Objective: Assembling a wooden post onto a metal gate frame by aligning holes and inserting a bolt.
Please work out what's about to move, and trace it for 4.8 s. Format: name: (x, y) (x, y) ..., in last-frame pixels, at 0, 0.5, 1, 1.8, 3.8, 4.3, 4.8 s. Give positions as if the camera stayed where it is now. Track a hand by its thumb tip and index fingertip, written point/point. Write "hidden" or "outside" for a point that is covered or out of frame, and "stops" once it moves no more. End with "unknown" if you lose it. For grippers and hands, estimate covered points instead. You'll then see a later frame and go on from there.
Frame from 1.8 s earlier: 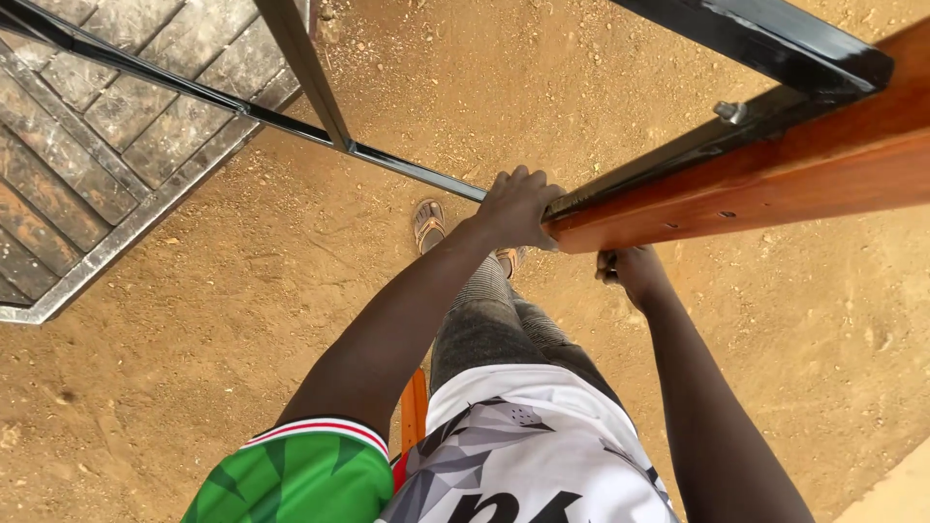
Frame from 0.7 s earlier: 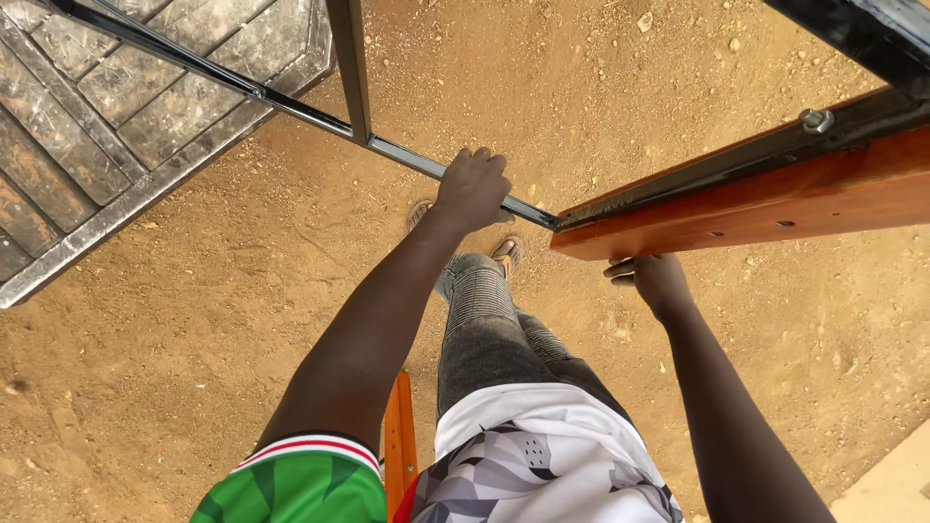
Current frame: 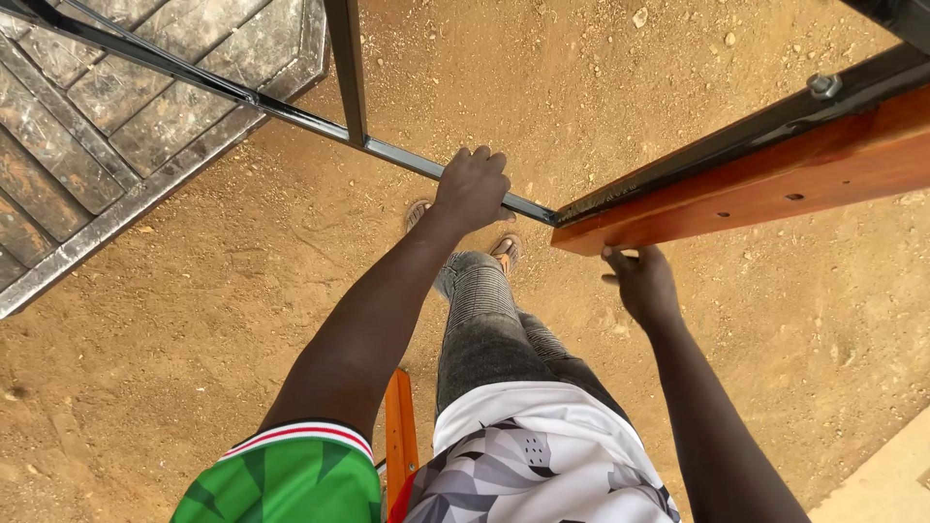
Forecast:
reddish wooden post: (756, 182) (763, 180) (891, 125) (906, 106) hidden (888, 27) (871, 6)
black metal gate frame: (346, 65) (346, 56) outside outside outside outside outside
left hand: (507, 217)/(497, 192) (509, 217)/(498, 192) (502, 212)/(495, 194) outside outside outside outside
right hand: (606, 250)/(617, 240) (608, 249)/(621, 238) (645, 237)/(668, 195) (796, 182)/(860, 98) unknown

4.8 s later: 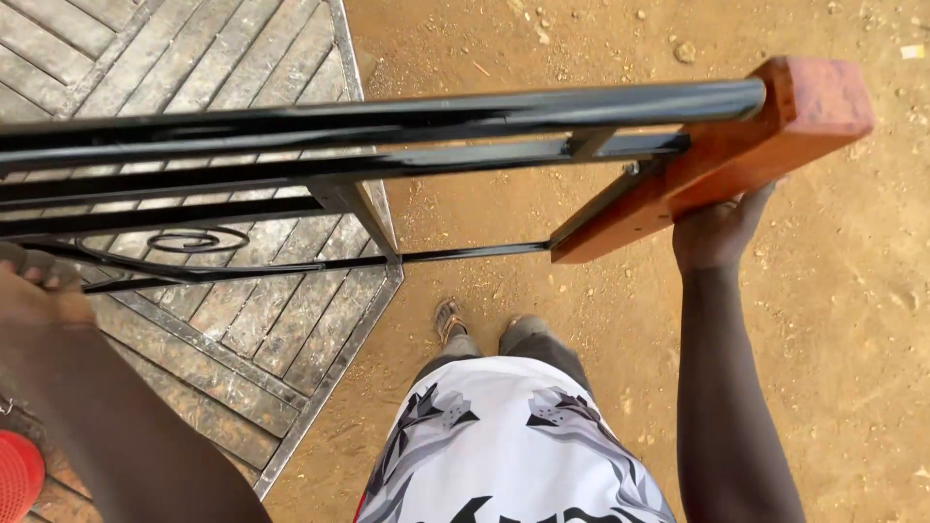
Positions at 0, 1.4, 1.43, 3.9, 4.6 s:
reddish wooden post: (705, 167) (657, 109) (656, 107) (712, 116) (726, 120)
black metal gate frame: (291, 196) (318, 206) (315, 204) (311, 183) (307, 178)
long steel bolt: hidden (606, 247) (605, 246) (616, 227) hidden
left hand: (2, 255)/(2, 267) (588, 254)/(567, 244) (592, 252)/(569, 245) (741, 93)/outside (744, 103)/(740, 18)
right hand: (815, 188)/(782, 158) (604, 232)/(596, 232) (602, 233)/(596, 232) (608, 235)/(602, 230) (615, 218)/(611, 220)

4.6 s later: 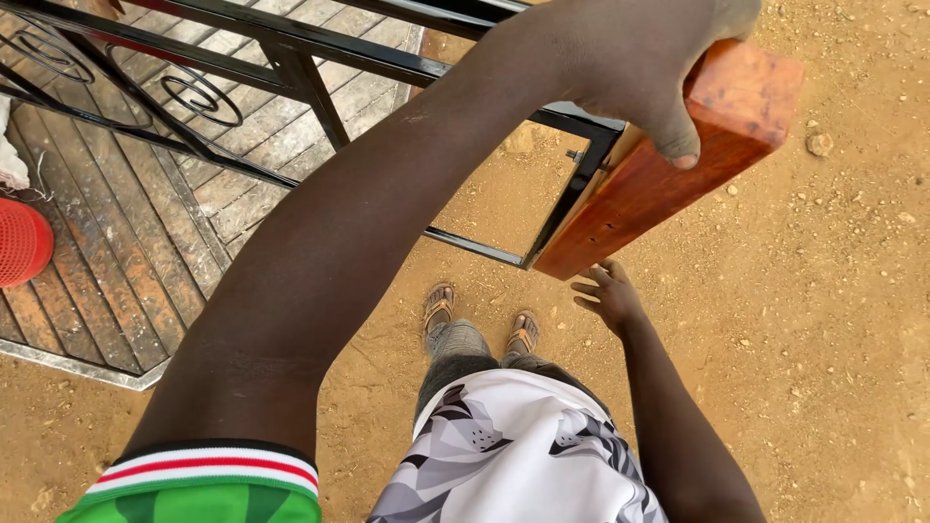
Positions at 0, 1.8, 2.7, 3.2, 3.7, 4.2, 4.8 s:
black metal gate frame: (276, 87) (286, 94) (146, 65) outside outside stops
long steel bolt: hidden (531, 310) (235, 261) outside outside outside outside
right hand: (593, 263)/(592, 265) (545, 293)/(543, 298) (278, 225)/(293, 236) (67, 172)/(84, 179) (2, 128)/(7, 125) outside outside

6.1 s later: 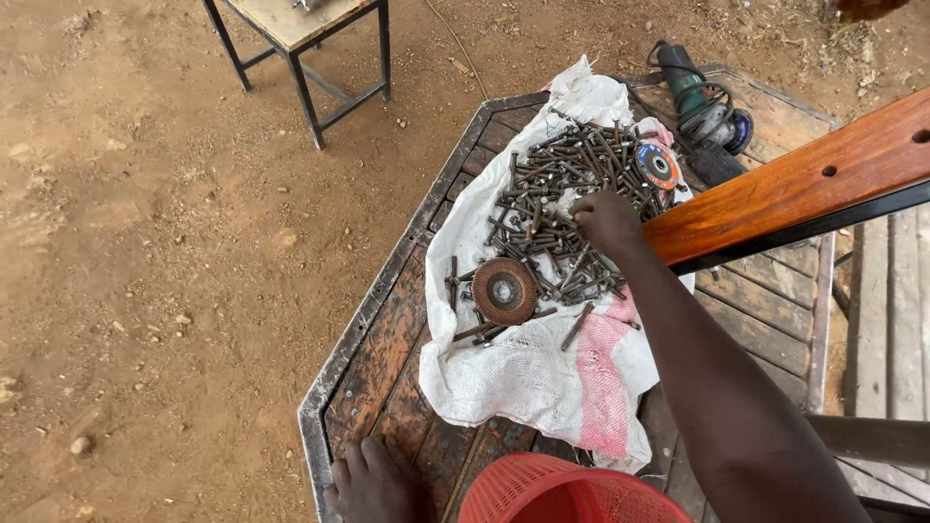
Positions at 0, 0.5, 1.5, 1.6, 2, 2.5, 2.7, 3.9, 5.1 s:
right hand: (583, 213)/(574, 211) (637, 204)/(635, 192) (654, 205)/(646, 193) (635, 212)/(622, 200) (617, 203)/(610, 177) (574, 216)/(579, 216) (573, 232)/(580, 227) (535, 246)/(540, 206) (561, 235)/(530, 210)

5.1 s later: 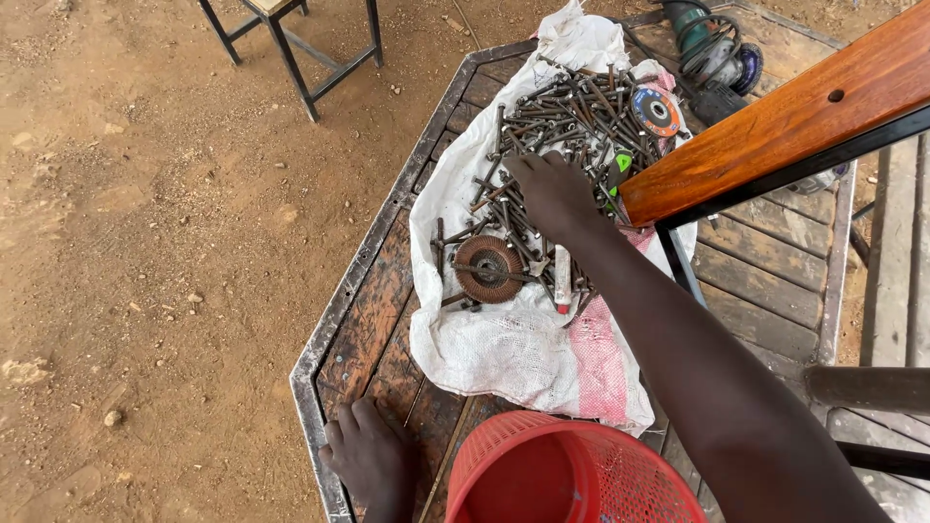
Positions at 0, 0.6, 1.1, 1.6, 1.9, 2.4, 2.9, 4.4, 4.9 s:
black metal gate frame: (857, 389) (857, 389) (857, 389) (857, 389) (857, 389) outside outside outside hidden
long steel bolt: hidden (774, 450) outside outside outside outside outside outside outside
left hand: (381, 410)/(373, 415) (387, 407)/(373, 411) outside outside outside outside outside outside outside
right hand: (543, 193)/(511, 168) (804, 457)/(814, 453) outside outside outside outside outside outside outside

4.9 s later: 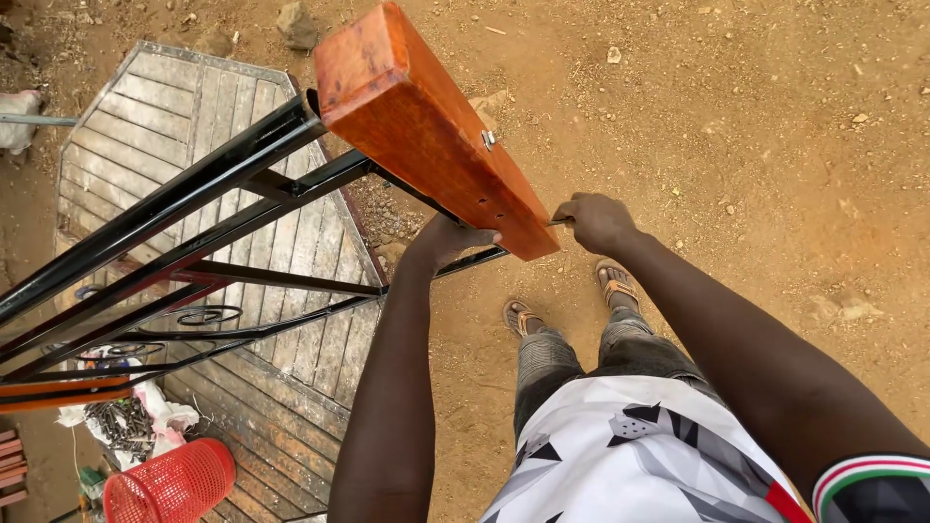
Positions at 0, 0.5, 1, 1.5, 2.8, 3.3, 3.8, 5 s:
reddish wooden post: (443, 145) (468, 155) (517, 110) (519, 113) (523, 123) (522, 137) (524, 129) (598, 96)
black metal gate frame: (203, 261) (209, 276) (228, 282) (233, 282) (252, 282) (285, 298) (288, 298) (329, 282)
long steel bolt: (558, 222) (565, 222) (573, 206) (573, 216) (573, 220) (569, 224) hidden hidden
left hand: (501, 240)/(492, 194) (510, 245)/(495, 188) (503, 240)/(492, 192) (507, 245)/(495, 206) (494, 247)/(479, 205) (506, 242)/(489, 189) (496, 245)/(484, 190) (522, 275)/(491, 243)
right hand: (567, 224)/(560, 224) (581, 205)/(581, 205) (574, 203)/(575, 200) (572, 212)/(574, 212) (572, 218)/(565, 219) (571, 208)/(569, 226) (556, 216)/(555, 219) (557, 249)/(546, 238)

